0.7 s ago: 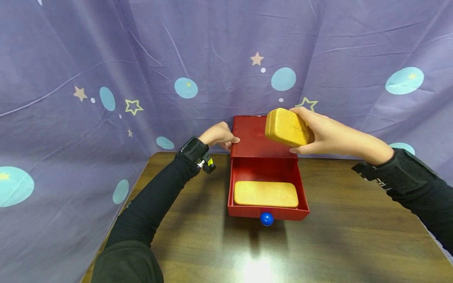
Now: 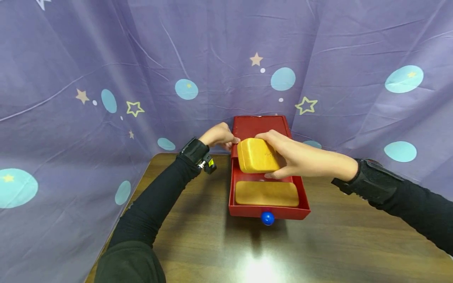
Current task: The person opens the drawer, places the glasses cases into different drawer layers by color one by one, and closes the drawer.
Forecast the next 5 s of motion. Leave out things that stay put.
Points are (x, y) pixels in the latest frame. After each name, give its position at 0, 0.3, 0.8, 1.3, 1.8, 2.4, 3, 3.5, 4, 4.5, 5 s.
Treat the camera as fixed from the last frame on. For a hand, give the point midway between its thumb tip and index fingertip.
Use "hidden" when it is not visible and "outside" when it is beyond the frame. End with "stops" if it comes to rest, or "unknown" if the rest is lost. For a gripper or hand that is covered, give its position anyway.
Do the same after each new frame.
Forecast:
yellow glasses case: (260, 156) (257, 168) (256, 178) (257, 181) (258, 176) (257, 173) (256, 171) (258, 170) (258, 170) (262, 167) (262, 167)
right hand: (263, 160) (261, 172) (260, 179) (261, 182) (262, 177) (259, 175) (254, 175) (256, 174) (257, 176) (261, 180) (254, 188)

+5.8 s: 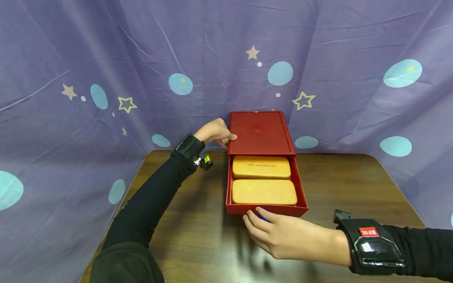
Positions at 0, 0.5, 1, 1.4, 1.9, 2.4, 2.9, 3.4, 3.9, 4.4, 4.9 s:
red drawer with blue knob: (266, 209) (267, 209) (267, 209) (267, 209) (266, 205) (265, 192) (264, 189) (264, 180) (262, 168) (261, 163) (261, 162)
right hand: (260, 236) (267, 238) (271, 235) (270, 233) (270, 228) (271, 213) (267, 208) (267, 193) (261, 178) (261, 174) (261, 172)

